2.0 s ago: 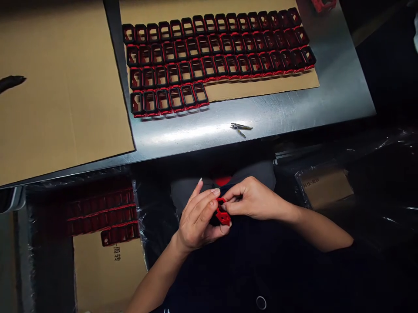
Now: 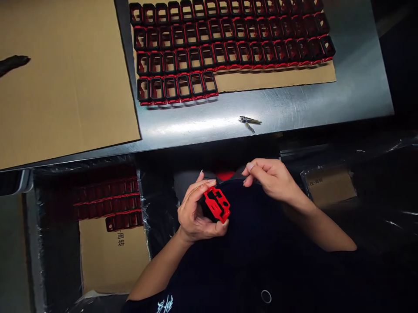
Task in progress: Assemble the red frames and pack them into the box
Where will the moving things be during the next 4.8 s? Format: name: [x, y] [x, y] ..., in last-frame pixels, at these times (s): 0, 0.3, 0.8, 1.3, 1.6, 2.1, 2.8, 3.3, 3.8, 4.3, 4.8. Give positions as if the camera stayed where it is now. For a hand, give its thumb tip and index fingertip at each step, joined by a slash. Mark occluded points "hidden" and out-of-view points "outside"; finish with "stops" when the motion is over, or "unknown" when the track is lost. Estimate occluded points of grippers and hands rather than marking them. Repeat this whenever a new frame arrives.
red and black plastic frame: [216, 204] [216, 202] [219, 206] [216, 202] [220, 203] [222, 206] [218, 196] [215, 195] [214, 194] [68, 247] hidden
thin dark trimming tool: [230, 180] [227, 182] [228, 183] hidden hidden hidden hidden hidden hidden [220, 185] [229, 169]
left hand: [231, 217]/[210, 186] [230, 216]/[210, 184] [232, 215]/[217, 187] [230, 218]/[209, 183] [232, 215]/[215, 182] [235, 217]/[220, 186] [229, 209]/[213, 177] [225, 207]/[208, 176] [219, 200]/[213, 182] [63, 236]/[60, 239] unknown
right hand: [243, 169]/[240, 183] [236, 176]/[229, 171] [239, 183]/[239, 193] [233, 190]/[229, 194] [228, 199]/[228, 202] [236, 191]/[234, 201] [230, 208]/[221, 206] [226, 211]/[221, 193] [226, 201]/[219, 192] [221, 186]/[220, 180] [230, 166]/[228, 166]

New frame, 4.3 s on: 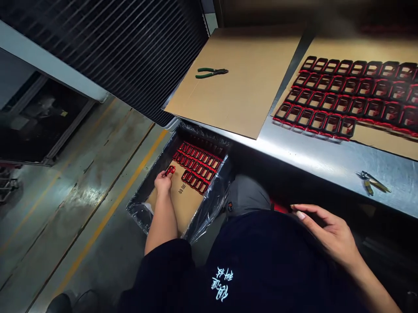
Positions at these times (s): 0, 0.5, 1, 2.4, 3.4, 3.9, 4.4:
red and black plastic frame: [170, 171] hidden hidden [218, 177] stops
red and black plastic frame: [347, 128] [347, 128] [347, 128] [325, 226] [326, 233] [328, 229] [325, 232]
red and black plastic frame: [332, 124] [332, 124] [332, 124] [288, 211] [291, 224] stops
thin dark trimming tool: [292, 211] [316, 205] hidden hidden hidden hidden hidden
right hand: [295, 213]/[291, 207] [323, 204]/[314, 201] [331, 142]/[327, 129] [291, 232]/[311, 199] [348, 224]/[315, 233] [347, 229]/[319, 238] [330, 219]/[315, 232]

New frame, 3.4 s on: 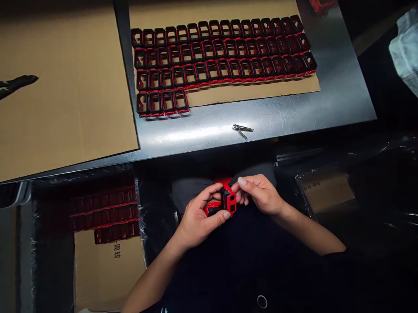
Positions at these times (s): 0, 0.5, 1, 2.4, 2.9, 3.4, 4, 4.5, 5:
red and black plastic frame: [229, 200] [228, 196] [228, 200] [223, 196] [222, 193] [224, 193] [224, 194] [225, 195] [172, 170]
red and black plastic frame: [213, 208] [213, 206] [212, 207] [212, 202] [211, 203] [213, 204] [214, 205] [212, 206] [168, 184]
left hand: [230, 213]/[224, 186] [228, 212]/[224, 187] [227, 213]/[225, 185] [233, 206]/[224, 183] [232, 205]/[213, 173] [227, 200]/[204, 173] [226, 204]/[205, 174] [227, 206]/[206, 170] [180, 180]/[167, 157]
right hand: [237, 181]/[231, 200] [236, 187]/[232, 204] [228, 185]/[231, 200] [229, 205]/[226, 205] [228, 201]/[225, 202] [237, 187]/[228, 188] [230, 190]/[226, 192] [231, 188]/[230, 192] [230, 184]/[227, 187]

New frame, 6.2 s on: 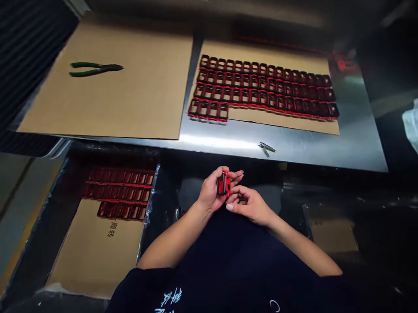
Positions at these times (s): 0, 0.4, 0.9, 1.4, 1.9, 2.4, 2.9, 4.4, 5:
red and black plastic frame: [223, 184] [233, 193] [238, 197] [240, 200] [240, 201] [240, 202] [237, 196] [235, 201] [242, 204]
left hand: [226, 168]/[231, 175] [229, 176]/[231, 180] [234, 196]/[237, 182] [240, 215]/[239, 181] [236, 213]/[241, 186] [245, 211]/[240, 202] [236, 217]/[230, 184] [241, 213]/[227, 173] [240, 216]/[226, 204]
right hand: [226, 207]/[227, 197] [228, 212]/[230, 199] [236, 214]/[235, 202] [253, 204]/[241, 199] [249, 204]/[244, 211] [249, 203]/[247, 213] [243, 208]/[239, 213] [230, 208]/[236, 199] [242, 214]/[236, 205]

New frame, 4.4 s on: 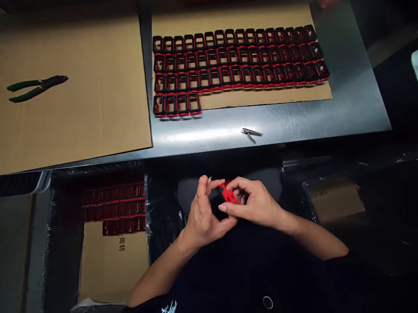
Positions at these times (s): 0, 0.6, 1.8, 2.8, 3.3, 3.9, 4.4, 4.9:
left hand: [234, 209]/[205, 175] [234, 213]/[204, 215] [239, 214]/[207, 184] [225, 224]/[222, 181] [231, 223]/[214, 187] stops
right hand: [219, 209]/[225, 197] [233, 213]/[225, 205] [233, 206]/[222, 204] [231, 206]/[231, 209] [230, 202]/[227, 202] [228, 202]/[226, 206] [224, 203]/[225, 200] [225, 217]/[219, 200]

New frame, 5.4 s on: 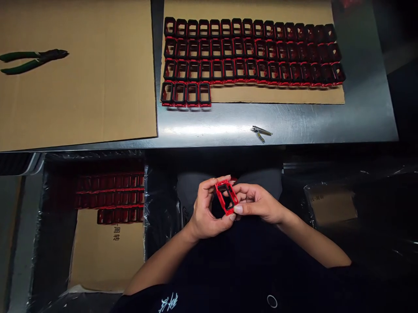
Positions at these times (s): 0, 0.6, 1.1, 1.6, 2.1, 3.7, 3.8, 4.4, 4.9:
pair of red and black plastic frames: [199, 93] [199, 93] [199, 93] [199, 93] [199, 93] [199, 93] [199, 93] [197, 94] [220, 152]
left hand: [235, 216]/[220, 182] [233, 212]/[220, 180] [234, 211]/[220, 179] [232, 206]/[218, 177] [229, 208]/[215, 178] unknown
right hand: [232, 211]/[225, 199] [232, 211]/[228, 193] [238, 207]/[227, 195] [235, 205]/[222, 196] [230, 208]/[219, 194] [263, 136]/[256, 136] [209, 117]/[202, 106] [197, 104]/[198, 101] [222, 175]/[217, 167]

